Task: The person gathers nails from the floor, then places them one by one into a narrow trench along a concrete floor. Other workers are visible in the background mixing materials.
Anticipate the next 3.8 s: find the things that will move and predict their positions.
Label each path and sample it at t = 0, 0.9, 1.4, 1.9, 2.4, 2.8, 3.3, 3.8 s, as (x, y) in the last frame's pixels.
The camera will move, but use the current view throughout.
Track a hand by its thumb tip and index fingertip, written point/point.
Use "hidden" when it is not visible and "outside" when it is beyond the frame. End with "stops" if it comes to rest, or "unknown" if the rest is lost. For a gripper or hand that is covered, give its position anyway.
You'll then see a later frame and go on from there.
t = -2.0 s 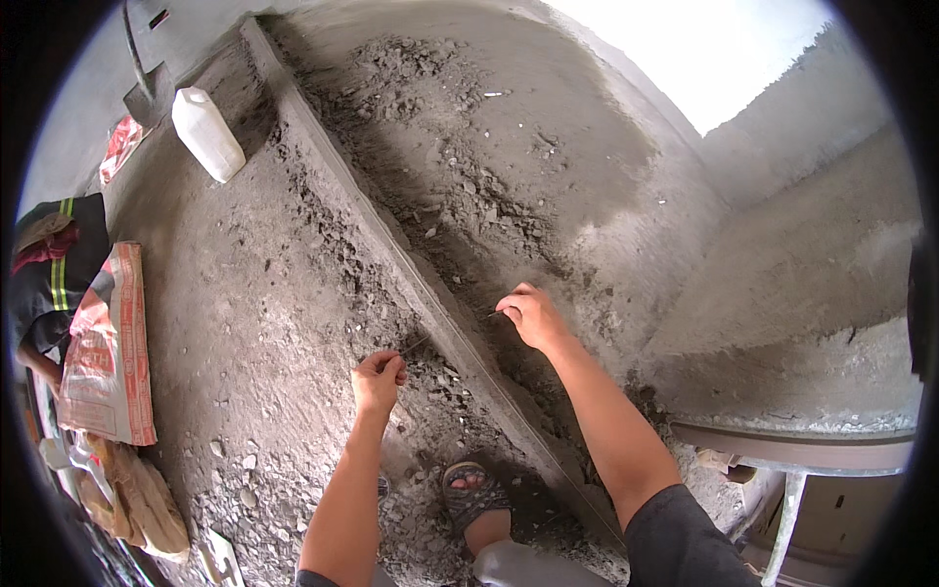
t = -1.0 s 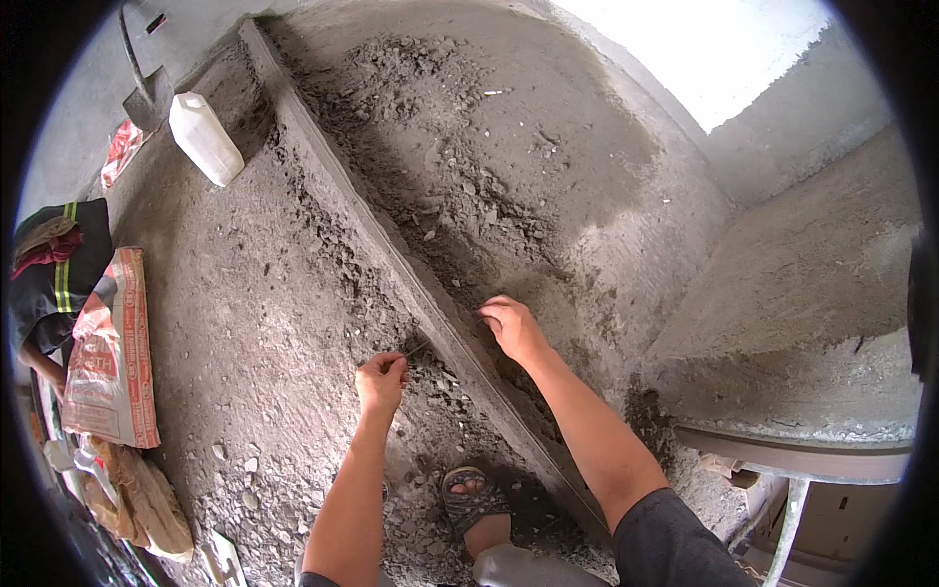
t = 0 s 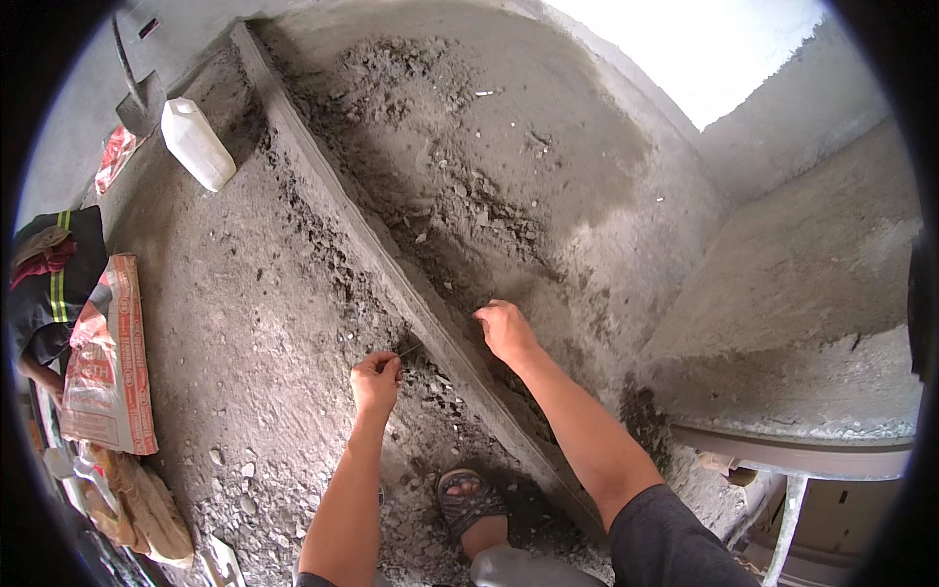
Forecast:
small round container of nails: (352, 499) (352, 499) (340, 538) (320, 517) (172, 479) (106, 356) (181, 227) (207, 223)
left hand: (395, 359)/(395, 356) (405, 355)/(401, 349) (373, 483)/(339, 442) (384, 509)/(359, 459) (297, 533)/(257, 466) (219, 454)/(205, 385) (228, 307)/(225, 256) (221, 273)/(225, 261)
right hand: (486, 318)/(475, 315) (490, 315)/(482, 307) (539, 347)/(535, 334) (513, 357)/(509, 345) (558, 488)/(556, 477) (534, 365)/(528, 337) (297, 257)/(307, 235) (313, 264)/(323, 253)

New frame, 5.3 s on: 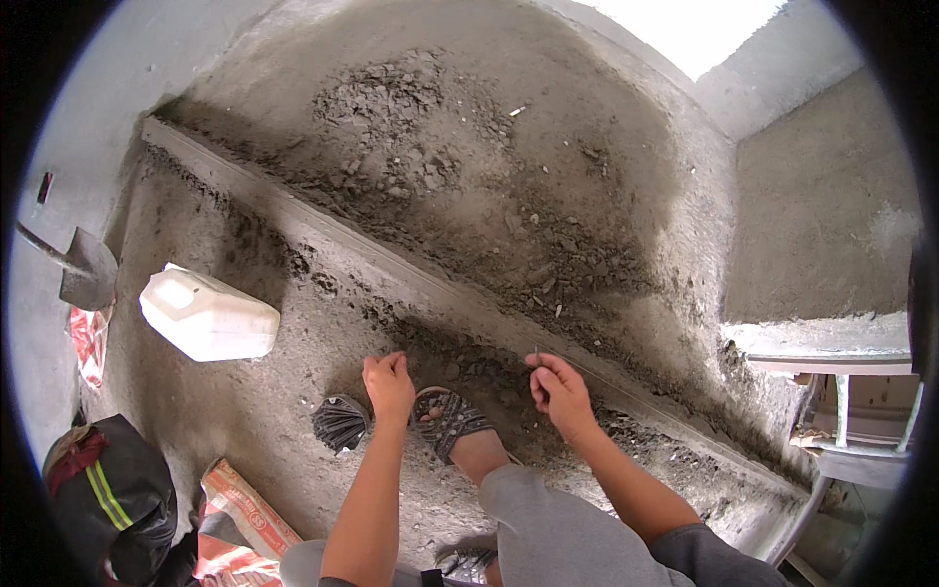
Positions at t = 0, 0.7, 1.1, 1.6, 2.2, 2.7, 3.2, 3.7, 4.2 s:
steel nail: (402, 348) (422, 336) (421, 332) (422, 335) (424, 336) (423, 337) (424, 336) (427, 333) (418, 342)
steel nail: (536, 352) (561, 263) (521, 268) (472, 268) (464, 276) stops
left hand: (405, 358)/(401, 355) (420, 346)/(415, 340) (421, 339)/(416, 335) (420, 340)/(416, 337) (420, 341)/(418, 338) (420, 342)/(415, 339) (419, 343)/(417, 339) (422, 336)/(420, 332) (409, 355)/(406, 351)
right hand: (543, 367)/(529, 364) (583, 269)/(576, 261) (546, 261)/(535, 259) (499, 261)/(484, 258) (484, 269)/(471, 268) (475, 273)/(465, 269) (478, 264)/(471, 262) (477, 267)/(470, 264) (487, 268)/(473, 262)

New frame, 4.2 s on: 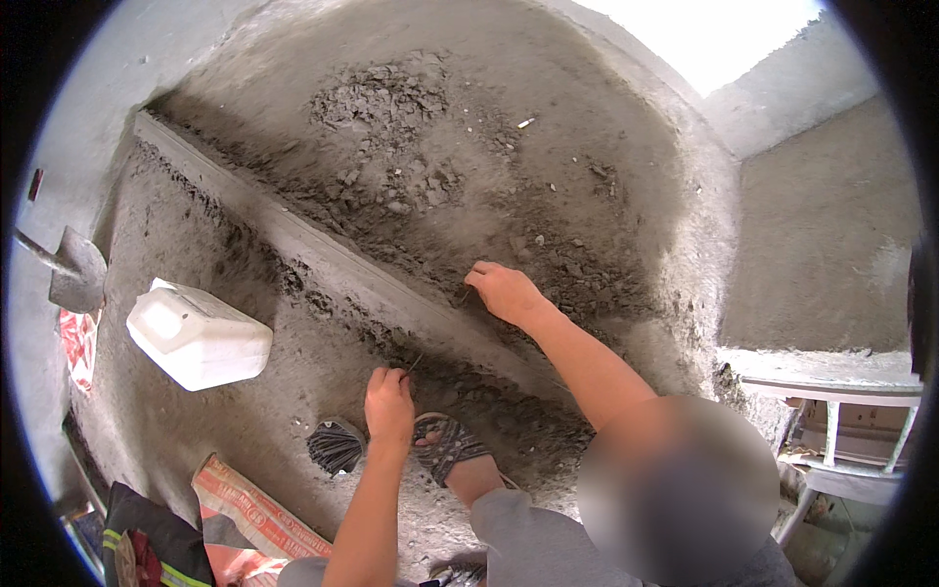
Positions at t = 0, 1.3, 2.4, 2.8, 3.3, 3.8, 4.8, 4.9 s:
steel nail: (465, 295) (479, 282) (461, 297) (462, 301) (465, 298) (464, 294) hidden hidden
left hand: (405, 378)/(402, 373) (400, 379)/(399, 374) (412, 365)/(411, 361) (415, 360)/(413, 357) (414, 366)/(405, 356) (369, 447)/(327, 405) (187, 331)/(184, 348) (186, 326)/(185, 348)
right hand: (486, 289)/(472, 282) (504, 267)/(498, 264) (471, 287)/(462, 286) (472, 291)/(463, 291) (476, 288)/(464, 284) (476, 287)/(470, 276) (419, 368)/(421, 341) (423, 392)/(425, 368)

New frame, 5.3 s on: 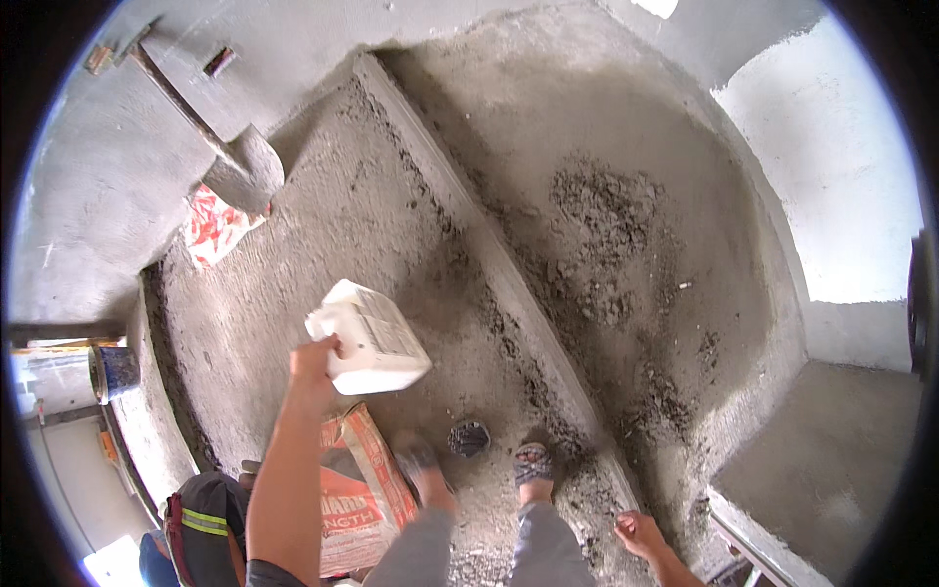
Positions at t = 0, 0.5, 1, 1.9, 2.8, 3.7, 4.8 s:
small round container of nails: (468, 439) (466, 441) (431, 401) hidden hidden (395, 301) (395, 301)
white plastic jug: (368, 340) (249, 342) (248, 334) stops
steel nail: hidden hidden hidden hidden hidden (440, 323) (452, 287)
steel nail: hidden hidden hidden hidden hidden (454, 327) (570, 292)
left hand: (336, 334)/(337, 338) (218, 354)/(222, 353) (197, 378)/(199, 376) (368, 306)/(368, 300) (359, 297)/(360, 291) (430, 330)/(423, 339) (444, 293)/(442, 288)
right hand: (613, 528)/(619, 520) (490, 450)/(497, 447) (457, 413)/(463, 413) (415, 347)/(415, 343) (436, 333)/(431, 330) (444, 328)/(436, 333) (577, 304)/(572, 297)

